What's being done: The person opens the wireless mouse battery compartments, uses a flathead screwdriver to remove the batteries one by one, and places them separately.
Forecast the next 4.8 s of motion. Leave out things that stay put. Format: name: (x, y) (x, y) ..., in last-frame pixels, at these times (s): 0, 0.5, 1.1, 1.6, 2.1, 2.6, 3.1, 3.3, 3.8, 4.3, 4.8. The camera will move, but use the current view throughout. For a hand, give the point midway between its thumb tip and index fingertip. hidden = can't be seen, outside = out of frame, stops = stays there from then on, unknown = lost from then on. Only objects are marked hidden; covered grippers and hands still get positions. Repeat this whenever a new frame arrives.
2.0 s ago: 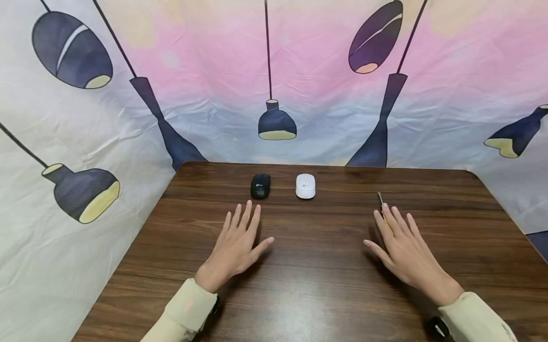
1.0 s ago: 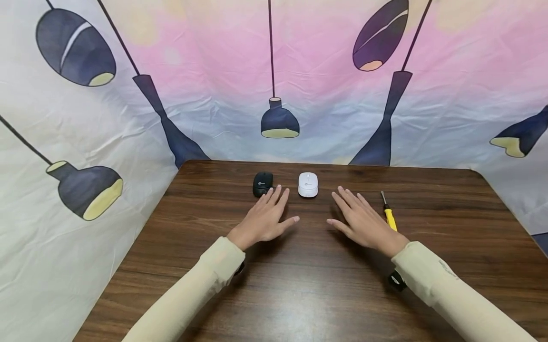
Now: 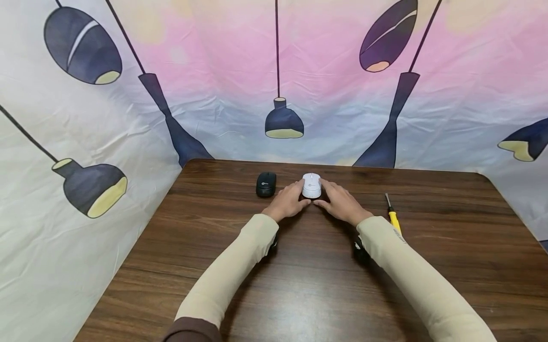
white wireless mouse: (312, 185) (312, 186) (312, 191) (313, 194) (312, 198) (314, 200) (317, 198) (317, 198) (315, 198) (314, 204) (312, 207)
left hand: (301, 189) (302, 189) (303, 198) (303, 202) (301, 202) (302, 202) (305, 199) (306, 198) (304, 195) stops
right hand: (311, 190) (310, 190) (310, 194) (312, 197) (310, 202) (314, 202) (317, 198) (317, 197) (314, 193) stops

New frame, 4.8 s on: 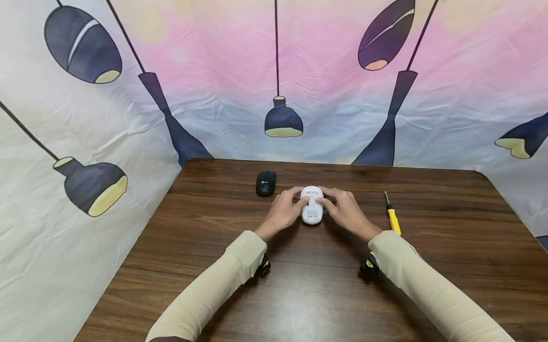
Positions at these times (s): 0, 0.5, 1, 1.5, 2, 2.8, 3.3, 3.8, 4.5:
white wireless mouse: (312, 205) (310, 208) (310, 210) (310, 211) (310, 211) (311, 214) stops
white battery cover: (313, 192) (311, 194) (311, 196) (311, 196) (311, 196) (313, 194) (317, 188) (327, 183) (334, 188)
left hand: (302, 193) (300, 192) (301, 194) (300, 194) (301, 205) (300, 206) (303, 211) stops
right hand: (311, 193) (308, 196) (306, 200) (305, 200) (306, 200) (308, 196) (313, 190) (323, 185) (331, 188)

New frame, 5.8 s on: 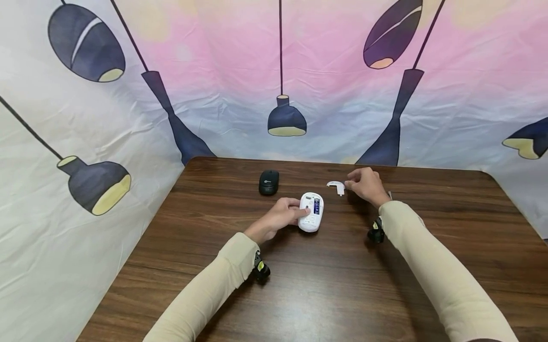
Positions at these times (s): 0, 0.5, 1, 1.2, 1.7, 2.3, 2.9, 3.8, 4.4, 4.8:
yellow-handled screwdriver: (397, 210) (397, 210) (397, 210) (397, 210) (399, 213) (399, 212) (392, 200) (375, 186) (360, 182) (352, 187)
right hand: (341, 179) (359, 179) (382, 192) (390, 201) (391, 226) (396, 228) (396, 210) (380, 186) (361, 177) (350, 179)

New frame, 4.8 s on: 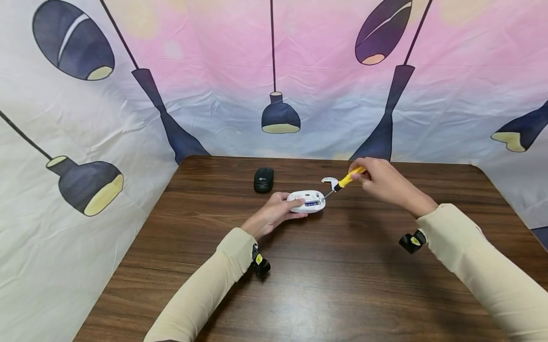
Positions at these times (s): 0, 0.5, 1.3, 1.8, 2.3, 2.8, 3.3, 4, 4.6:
yellow-handled screwdriver: (343, 182) (339, 187) (336, 190) (336, 192) (344, 193) (348, 197) (350, 202) (350, 207) (347, 208)
right hand: (344, 175) (338, 182) (336, 187) (335, 189) (349, 189) (354, 195) (356, 201) (353, 209) (350, 211)

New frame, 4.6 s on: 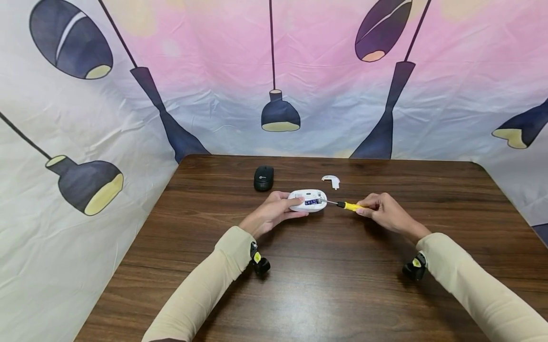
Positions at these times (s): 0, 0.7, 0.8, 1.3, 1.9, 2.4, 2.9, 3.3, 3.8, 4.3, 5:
yellow-handled screwdriver: (348, 206) (347, 206) (349, 204) (369, 190) (389, 191) (393, 200) (392, 204) (391, 204) (394, 207) stops
right hand: (350, 209) (351, 209) (353, 208) (378, 197) (391, 206) (391, 216) (390, 220) (389, 220) (389, 204) (359, 190) (323, 200)

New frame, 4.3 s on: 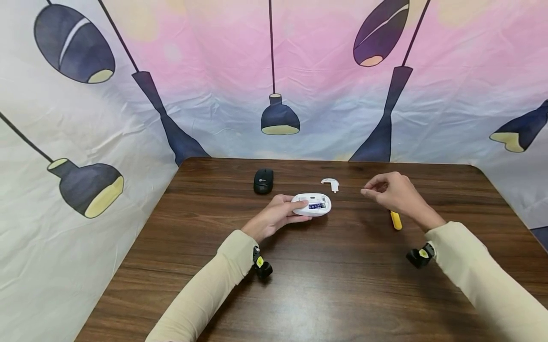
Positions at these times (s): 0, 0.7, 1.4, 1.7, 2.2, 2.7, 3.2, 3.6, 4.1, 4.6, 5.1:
blue battery: (317, 206) (317, 206) (316, 208) (316, 209) (315, 210) (315, 209) (317, 209) (323, 206) (338, 196) (351, 189) (353, 190)
right hand: (357, 192) (322, 203) (317, 208) (317, 208) (315, 208) (315, 210) (318, 208) (323, 204) (339, 192) (351, 187) (354, 187)

